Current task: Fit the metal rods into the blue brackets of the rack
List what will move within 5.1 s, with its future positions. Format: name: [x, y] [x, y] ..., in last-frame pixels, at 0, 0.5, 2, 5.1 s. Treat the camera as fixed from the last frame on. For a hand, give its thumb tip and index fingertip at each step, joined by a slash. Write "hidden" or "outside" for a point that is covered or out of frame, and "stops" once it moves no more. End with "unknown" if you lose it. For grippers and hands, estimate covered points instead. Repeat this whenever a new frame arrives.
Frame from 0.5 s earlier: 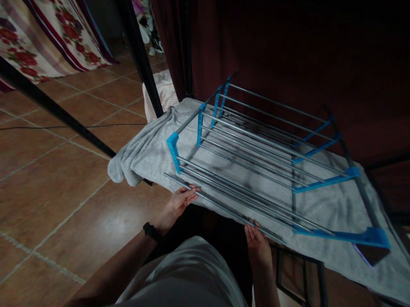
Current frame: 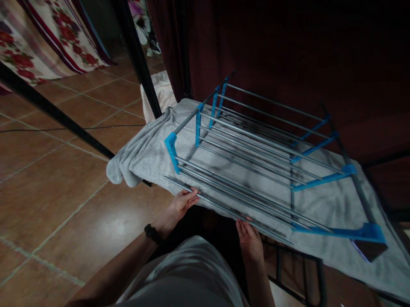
long silver metal rod: [225, 209] [220, 205] [201, 198] [240, 214]
left hand: [198, 192]/[193, 193] [202, 198]/[198, 195] [228, 216]/[229, 209] [222, 211]/[227, 210]
right hand: [248, 224]/[248, 220] [244, 220]/[245, 219] [231, 215]/[224, 215] [345, 254]/[335, 247]

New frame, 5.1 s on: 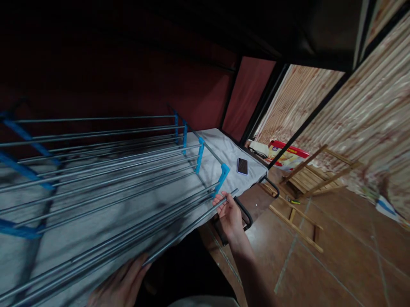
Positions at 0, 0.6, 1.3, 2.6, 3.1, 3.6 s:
long silver metal rod: [157, 253] [146, 260] [167, 246] [164, 241] [165, 241] [160, 246]
left hand: [138, 276]/[150, 261] [138, 271]/[143, 259] [119, 280]/[127, 273] [80, 300]/[82, 298] outside/[81, 298] outside
right hand: [229, 194]/[224, 195] [223, 199]/[220, 200] [230, 202]/[229, 203] [218, 205]/[217, 204] stops

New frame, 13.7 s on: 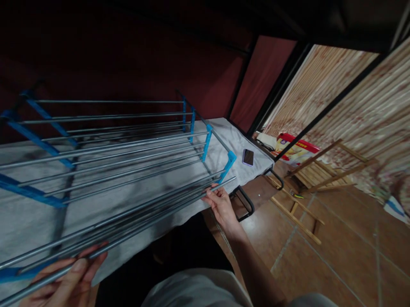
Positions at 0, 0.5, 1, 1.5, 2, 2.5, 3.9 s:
long silver metal rod: [136, 231] [145, 227] [134, 238] [157, 228] [173, 217] [171, 220] [149, 238]
right hand: [209, 193]/[214, 188] [217, 191]/[221, 187] [223, 196]/[227, 197] [220, 196]/[219, 196] [223, 191]/[221, 191] [217, 194]/[215, 196] [214, 200]/[213, 201]

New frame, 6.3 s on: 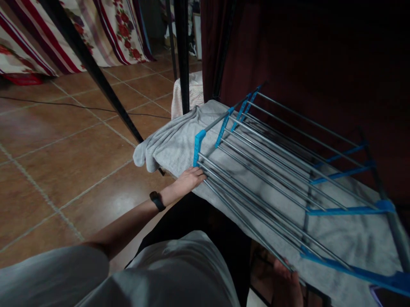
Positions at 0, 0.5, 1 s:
long silver metal rod: [242, 220] [253, 230] [272, 235]

